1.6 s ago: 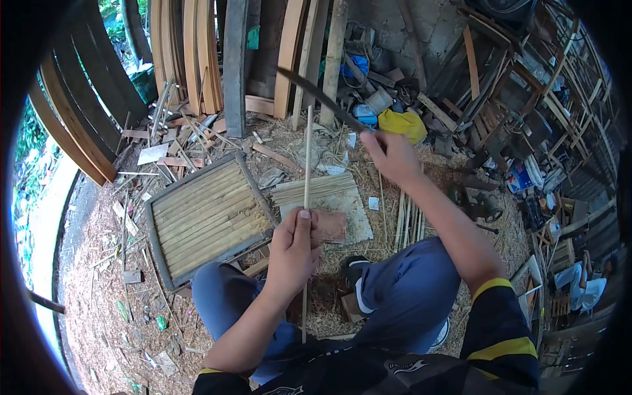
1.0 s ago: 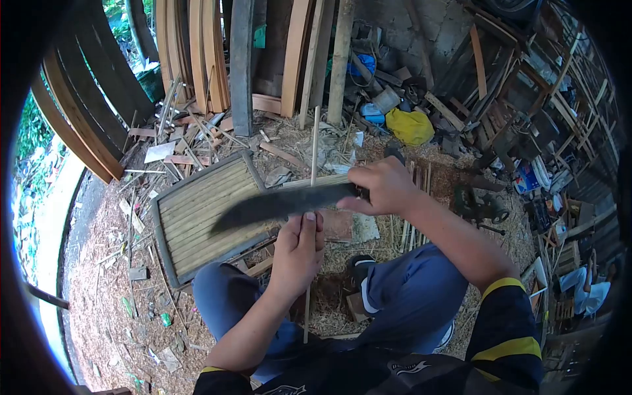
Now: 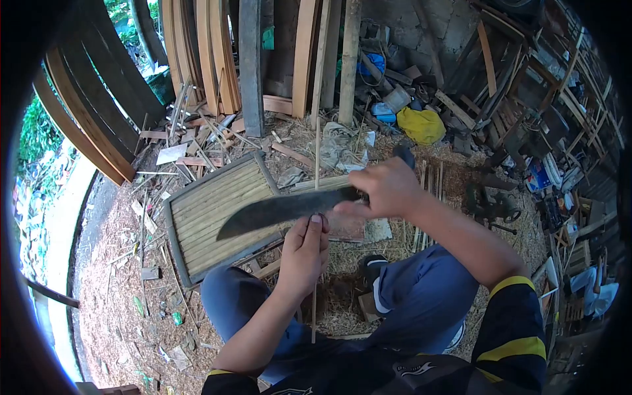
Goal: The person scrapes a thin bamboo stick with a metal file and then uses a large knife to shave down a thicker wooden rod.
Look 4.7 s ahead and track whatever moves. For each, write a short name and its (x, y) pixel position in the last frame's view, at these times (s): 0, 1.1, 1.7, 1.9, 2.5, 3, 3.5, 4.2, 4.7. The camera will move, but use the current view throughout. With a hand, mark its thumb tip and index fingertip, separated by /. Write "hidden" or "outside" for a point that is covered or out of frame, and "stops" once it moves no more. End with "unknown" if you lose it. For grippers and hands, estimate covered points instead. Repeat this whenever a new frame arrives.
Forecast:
large dark-bladed knife: (306, 203) (315, 151) (308, 202) (306, 204) (307, 198) (351, 105) (325, 154) (318, 200) (329, 181)
left hand: (317, 216)/(325, 230) (319, 219)/(330, 227) (320, 216)/(332, 225) (319, 216)/(329, 223) (323, 220)/(331, 233) (321, 224)/(329, 236) (329, 222)/(337, 233) (322, 218)/(334, 231) (330, 223)/(337, 239)
right hand: (339, 209)/(365, 186) (354, 172)/(379, 174) (347, 211)/(375, 190) (345, 215)/(371, 192) (347, 199)/(373, 185) (383, 136)/(399, 152) (362, 180)/(387, 170) (356, 203)/(382, 187) (365, 197)/(386, 185)

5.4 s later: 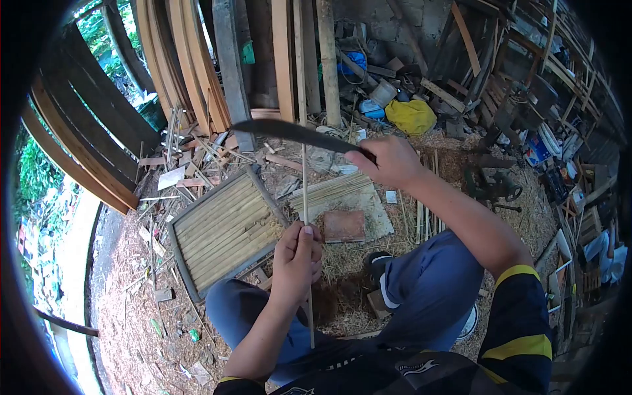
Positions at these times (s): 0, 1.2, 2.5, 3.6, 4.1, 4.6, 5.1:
large dark-bladed knife: (310, 137) (359, 89) (302, 197) (299, 202) (298, 218) (298, 203) (324, 97)
thin bamboo stick: (306, 235) (344, 219) (306, 234) (310, 222) (310, 226) (309, 230) (313, 235)
left hand: (308, 226)/(318, 239) (337, 228)/(352, 237) (306, 225)/(316, 237) (305, 221)/(320, 229) (307, 226)/(323, 237) (306, 225)/(317, 242) (308, 228)/(319, 243)
right hand: (346, 168)/(370, 166) (357, 143)/(362, 151) (334, 198)/(360, 183) (340, 211)/(363, 188) (339, 220)/(360, 192) (338, 206)/(362, 184) (359, 132)/(376, 147)

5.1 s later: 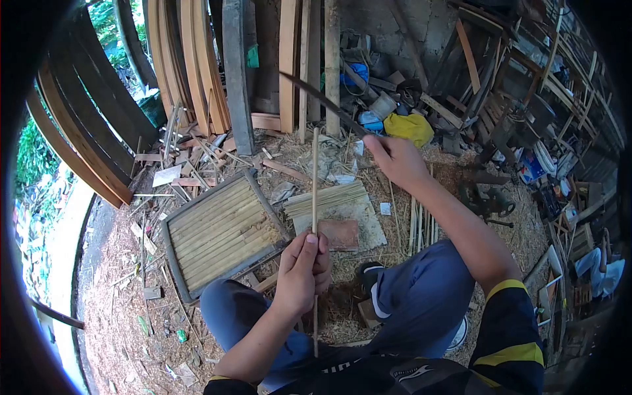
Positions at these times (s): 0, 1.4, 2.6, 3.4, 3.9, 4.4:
large dark-bladed knife: (331, 107) (304, 165) (345, 111) (308, 157) (363, 121) (308, 181)
thin bamboo stick: (315, 240) (304, 233) (318, 239) (317, 225) (319, 229) (327, 221)
left hand: (311, 233)/(320, 248) (303, 222)/(314, 224) (318, 233)/(326, 238) (319, 225)/(327, 231) (319, 233)/(330, 237) (326, 219)/(335, 227)
right hand: (363, 143)/(378, 158) (351, 191)/(360, 180) (371, 152)/(378, 149) (359, 177)/(364, 168) (374, 152)/(383, 153) (360, 187)/(363, 173)

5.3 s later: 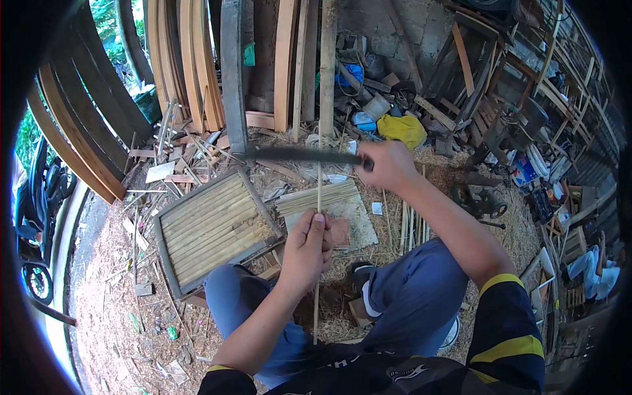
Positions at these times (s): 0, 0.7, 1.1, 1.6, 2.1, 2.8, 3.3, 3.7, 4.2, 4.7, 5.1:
large dark-bladed knife: (314, 156) (297, 185) (309, 178) (347, 104) (299, 168) (306, 134) (296, 151) (291, 185) (299, 188) (302, 172) (331, 126)
thin bamboo stick: (318, 227) (311, 223) (318, 227) (313, 228) (306, 226) (307, 219) (314, 221) (315, 221) (320, 228) (320, 232) (315, 234)
left hand: (321, 213)/(330, 227) (312, 209)/(321, 219) (318, 214)/(326, 226) (315, 217)/(324, 226) (303, 211)/(315, 227) (307, 212)/(317, 223) (317, 212)/(323, 222) (317, 210)/(323, 222) (324, 215)/(329, 226) (324, 217)/(329, 229) (318, 221)/(324, 234)
right hand: (358, 166)/(365, 158) (349, 187)/(354, 175) (355, 172)/(360, 163) (373, 146)/(379, 144) (350, 172)/(355, 162) (354, 166)/(361, 158) (351, 172)/(358, 161) (343, 189)/(348, 173) (343, 186)/(350, 174) (350, 173)/(357, 162) (368, 153)/(375, 148)

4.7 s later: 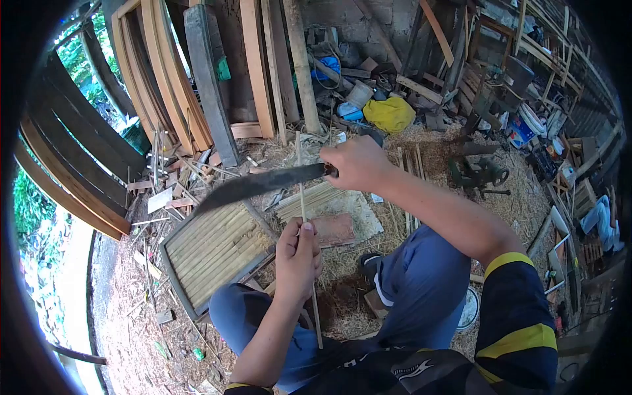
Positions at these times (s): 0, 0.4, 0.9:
large dark-bladed knife: (281, 179) (304, 126) (275, 202)
left hand: (307, 222)/(315, 233) (303, 226)/(311, 238) (292, 220)/(307, 231)
right hand: (331, 170)/(336, 158) (346, 146)/(353, 140) (326, 194)/(328, 179)

